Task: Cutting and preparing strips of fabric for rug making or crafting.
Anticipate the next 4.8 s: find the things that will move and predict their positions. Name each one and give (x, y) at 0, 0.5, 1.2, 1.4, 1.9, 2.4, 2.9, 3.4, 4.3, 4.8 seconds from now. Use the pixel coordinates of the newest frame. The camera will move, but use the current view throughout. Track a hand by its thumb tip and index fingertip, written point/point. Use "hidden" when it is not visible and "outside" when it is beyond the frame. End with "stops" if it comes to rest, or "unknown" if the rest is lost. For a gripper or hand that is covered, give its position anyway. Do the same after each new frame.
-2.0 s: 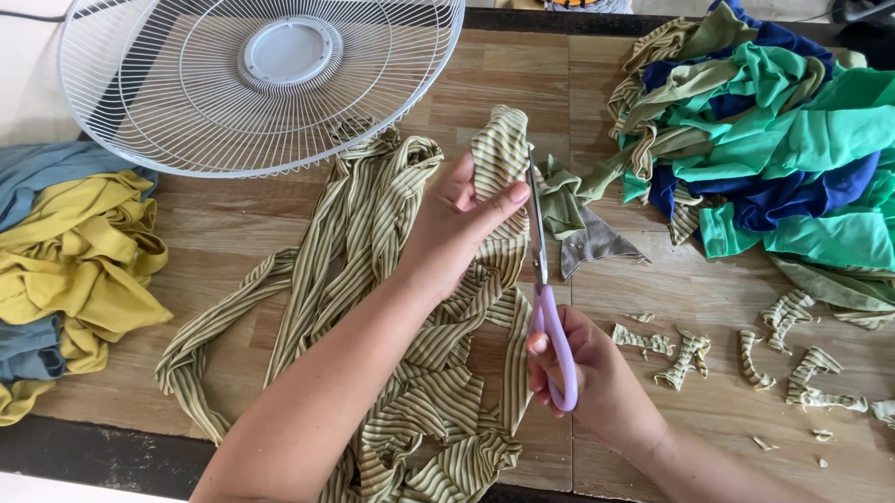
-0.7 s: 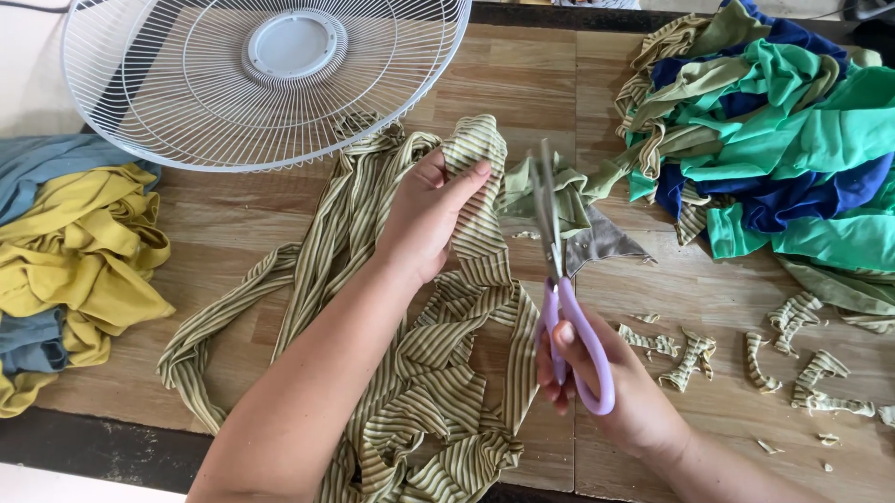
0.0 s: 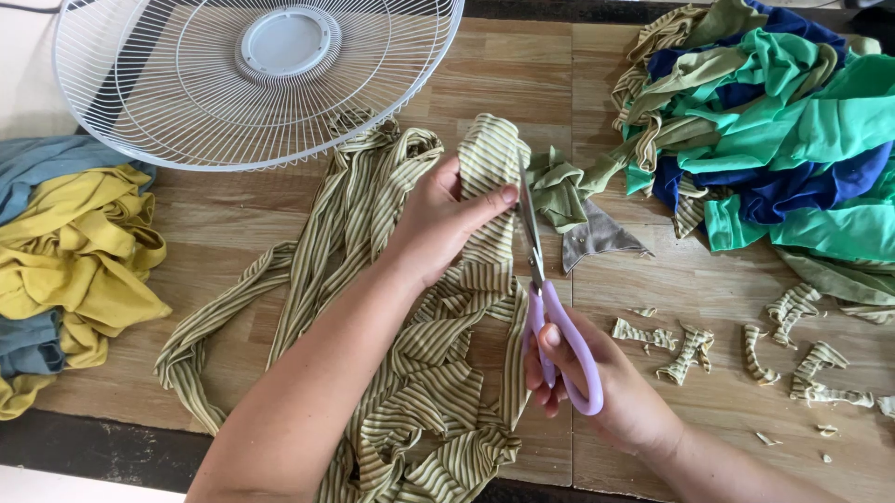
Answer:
purple-handled scissors: (540, 286) (553, 276) (547, 282) (553, 276) (553, 281) (568, 273) (572, 270) (566, 271) (566, 292) (565, 288)
long olive striped fabric strip: (487, 251) (499, 254) (468, 259) (465, 256) (448, 257) (429, 262) (430, 266) (430, 269) (454, 284) (457, 281)
left hand: (511, 197)/(504, 171) (524, 200)/(526, 173) (480, 155)/(474, 191) (475, 158)/(501, 168) (467, 155)/(490, 173) (466, 172)/(475, 171) (490, 193)/(489, 139) (497, 209)/(505, 139) (484, 268)/(518, 178) (462, 215)/(485, 149)
right hand: (545, 329)/(525, 349) (545, 330)/(540, 333) (550, 334)/(544, 332) (554, 330)/(553, 332) (565, 336)/(557, 331) (580, 341)/(586, 323) (592, 321)/(579, 315) (590, 343)/(586, 319) (585, 348)/(588, 335) (580, 340)/(592, 337)

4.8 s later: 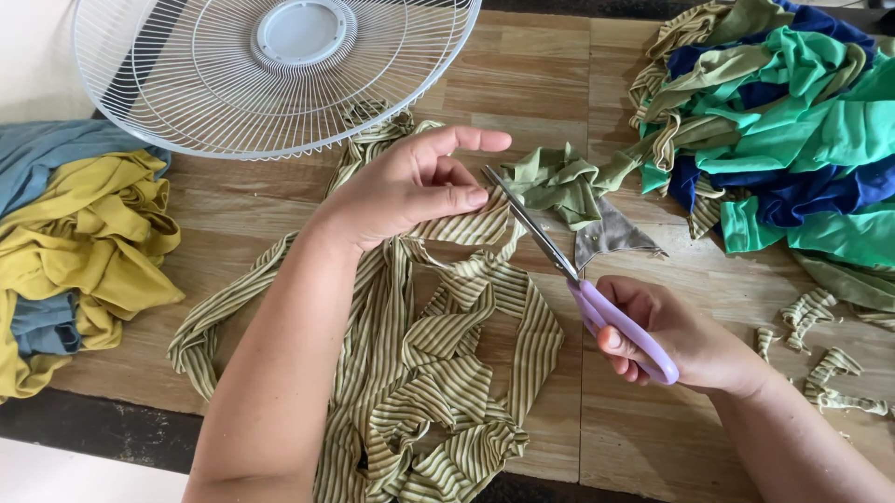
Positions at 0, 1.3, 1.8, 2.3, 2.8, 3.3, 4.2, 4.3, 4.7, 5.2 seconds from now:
purple-handled scissors: (579, 284) (696, 208) (696, 214) (715, 209) (699, 201) (692, 205) (601, 226) (593, 230) stops
long olive striped fabric strip: (471, 272) (559, 272) (587, 256) (585, 250) (596, 250) (594, 252) (506, 271) stops
left hand: (479, 206)/(504, 141) (577, 242)/(561, 203) (590, 251)/(570, 224) (598, 270)/(581, 236) (586, 269)/(597, 225) (592, 266)/(610, 231) (547, 189)/(548, 181) (544, 187)/(539, 182) (543, 189)/(508, 185) (545, 192)/(504, 186)
right hand: (593, 336)/(605, 334) (613, 276)/(639, 245) (610, 275)/(635, 250) (631, 265)/(636, 242) (614, 269)/(644, 239) (612, 272)/(642, 236) (585, 295)/(617, 244) (576, 299)/(612, 253) (583, 285)/(622, 252) (585, 284)/(625, 256)

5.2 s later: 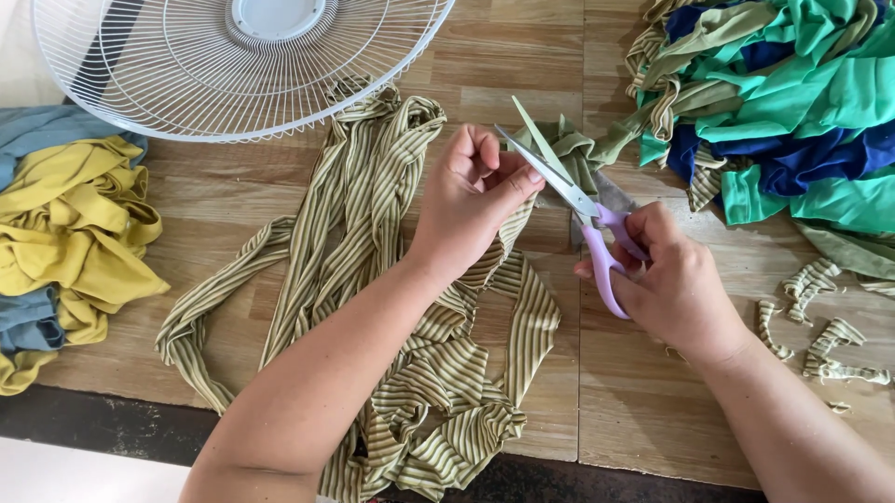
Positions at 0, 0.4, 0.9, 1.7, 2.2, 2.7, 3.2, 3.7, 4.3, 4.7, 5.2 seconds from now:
purple-handled scissors: (589, 212) (590, 219) (690, 180) (849, 169) (730, 157) (612, 204) (837, 135) (681, 189) (743, 164) (862, 170) (846, 148)
long olive striped fabric strip: (496, 251) (494, 247) (531, 316) (520, 131) (590, 221) (505, 288) (543, 242) (564, 260) (584, 216) (534, 200) (495, 149)
left hand: (540, 171)/(497, 166) (529, 172)/(486, 168) (606, 234)/(588, 197) (446, 118)/(439, 98) (568, 231)/(571, 186) (567, 252)/(558, 267) (489, 263)/(497, 266) (568, 240)/(575, 233) (545, 235)/(551, 220) (489, 225)/(498, 220) (451, 132)/(445, 154)
right hand: (584, 267)/(625, 237) (589, 253)/(602, 249) (616, 267)/(629, 233) (745, 196)/(797, 186) (643, 223)/(665, 201) (580, 272)/(607, 230) (736, 160)/(796, 173) (617, 255)/(663, 218) (674, 223)/(729, 190) (771, 190)/(850, 173) (747, 192)/(806, 182)

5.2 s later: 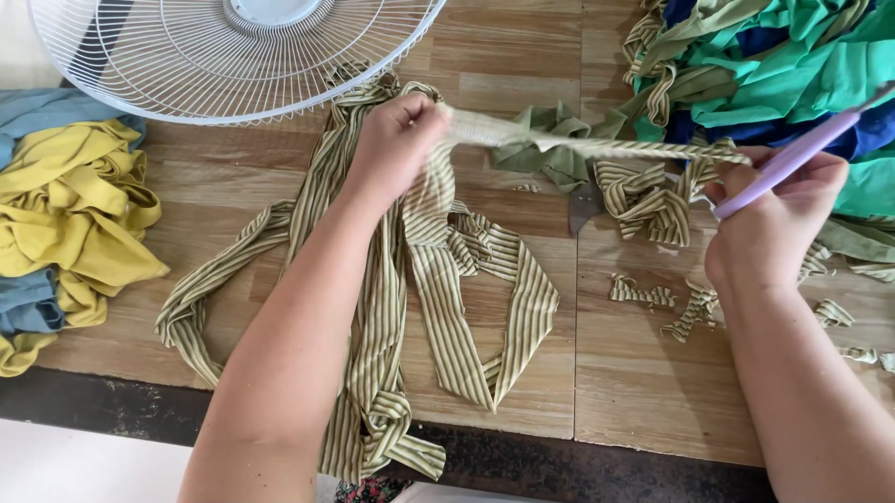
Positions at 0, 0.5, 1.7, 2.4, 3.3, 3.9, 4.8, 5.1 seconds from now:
purple-handled scissors: (835, 127) (851, 148) (830, 173) (812, 146) (600, 190) (658, 195) (722, 159) (723, 159)
long olive striped fabric strip: (489, 131) (603, 237) (623, 220) (585, 188) (532, 129) (583, 210) (577, 252) (559, 240)
left hand: (446, 114)/(440, 136) (556, 221)/(594, 201) (591, 247)/(581, 228) (518, 217)/(543, 183) (486, 140)/(490, 147) (563, 191)/(514, 219) (582, 236)/(590, 225) (579, 203)/(572, 200)
right hand: (739, 173)/(795, 161) (714, 227)/(732, 176) (681, 212)/(752, 149) (701, 184)/(787, 156) (590, 261)/(602, 232) (612, 274)/(620, 228) (639, 226)/(657, 203) (635, 226)/(651, 195)

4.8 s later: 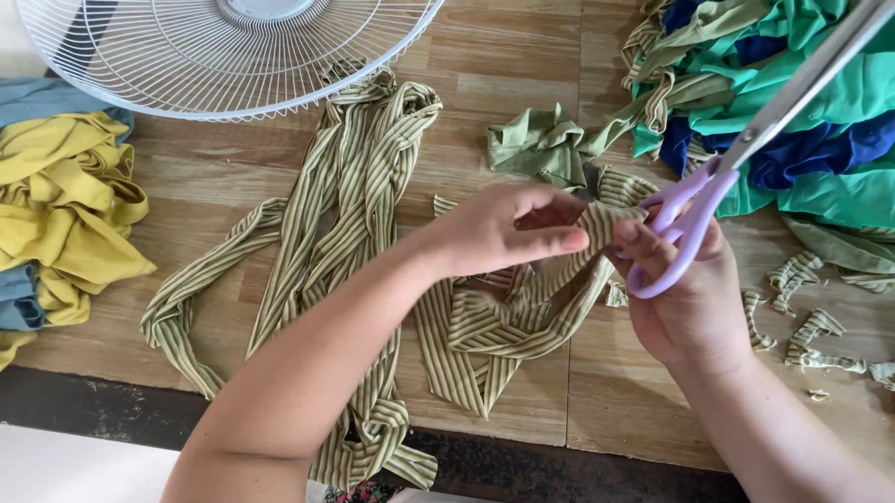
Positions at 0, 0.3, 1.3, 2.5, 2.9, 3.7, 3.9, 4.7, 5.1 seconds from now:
purple-handled scissors: (723, 168) (724, 168) (553, 238) (562, 237) (559, 241) (593, 279) (594, 279) (593, 283) (595, 295)
long olive striped fabric strip: (573, 258) (555, 246) (471, 161) (463, 187) (477, 149) (477, 223) (475, 227) (485, 244) (481, 261)
left hand: (580, 243)/(587, 230) (576, 208)/(570, 206) (487, 132)/(480, 46) (489, 161)/(487, 52) (490, 186)/(503, 71) (466, 252)/(519, 196) (463, 262)/(517, 187) (476, 277)/(538, 213) (467, 286)/(521, 237)
right hand: (637, 234)/(655, 210) (633, 234)/(650, 202) (559, 298)/(551, 293) (565, 300)/(558, 281) (565, 304)/(558, 288) (616, 334)/(618, 308) (618, 336)/(616, 309) (620, 342)/(612, 310) (627, 356)/(617, 318)

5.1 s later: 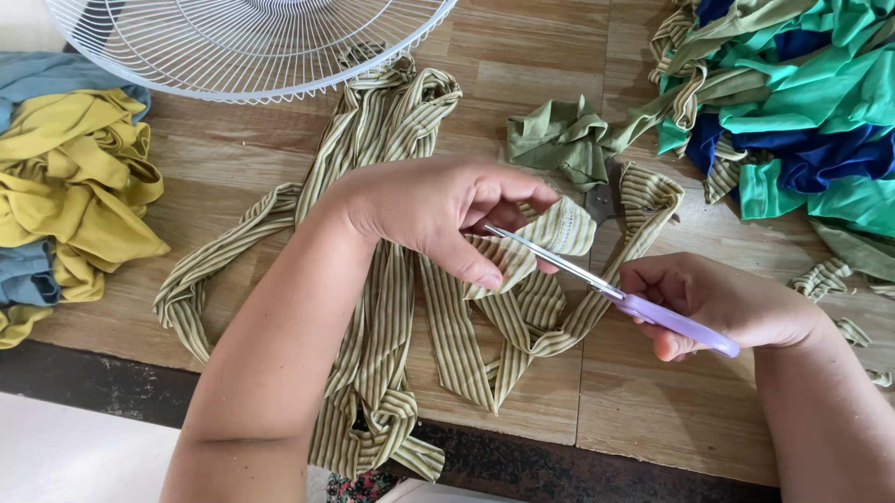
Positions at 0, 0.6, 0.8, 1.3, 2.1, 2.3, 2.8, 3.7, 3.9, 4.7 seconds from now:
purple-handled scissors: (621, 298) (624, 297) (645, 222) (623, 222) (696, 170) (685, 148) (782, 211) outside outside outside
long olive striped fabric strip: (510, 258) (502, 263) (528, 246) (478, 187) (606, 229) (568, 202) (608, 285) (636, 228) (621, 209) (650, 332)
left hand: (494, 283)/(553, 235) (483, 281)/(557, 249) (513, 211)/(560, 193) (294, 34)/(299, 12) (535, 272)/(562, 232) (553, 190)/(568, 175) (607, 258)/(594, 184) (545, 253)/(563, 247) (540, 212)/(566, 206) (644, 321)/(668, 332)
right hand: (653, 362)/(643, 322) (666, 352)/(653, 323) (636, 300)/(628, 254) (637, 250)/(648, 240) (654, 226)/(689, 204) (641, 208)/(691, 180) (669, 259)/(679, 211) (785, 194)/(850, 181) (796, 191)/(864, 175) (837, 267)/(837, 202)

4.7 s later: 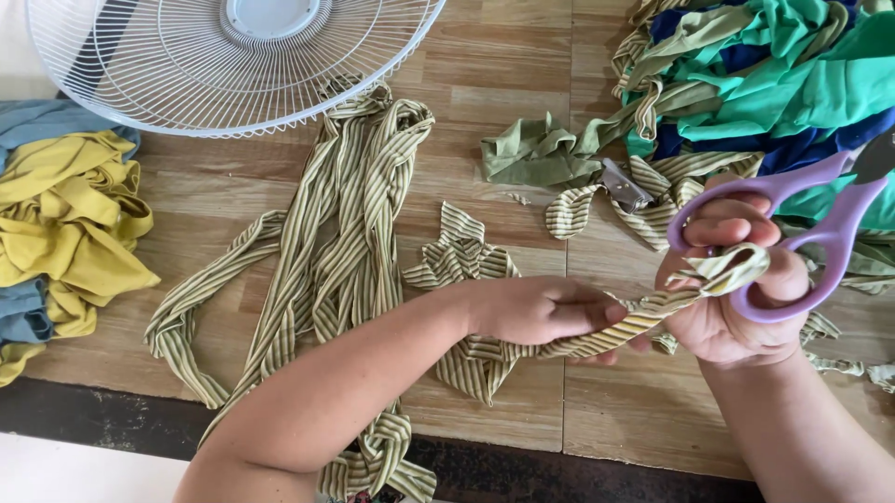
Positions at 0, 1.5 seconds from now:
purple-handled scissors: (839, 189) (683, 180)
long olive striped fabric strip: (615, 331) (575, 270)
left hand: (610, 321)/(635, 332) (599, 230)/(594, 224)
right hand: (770, 261)/(768, 203) (608, 252)/(632, 210)

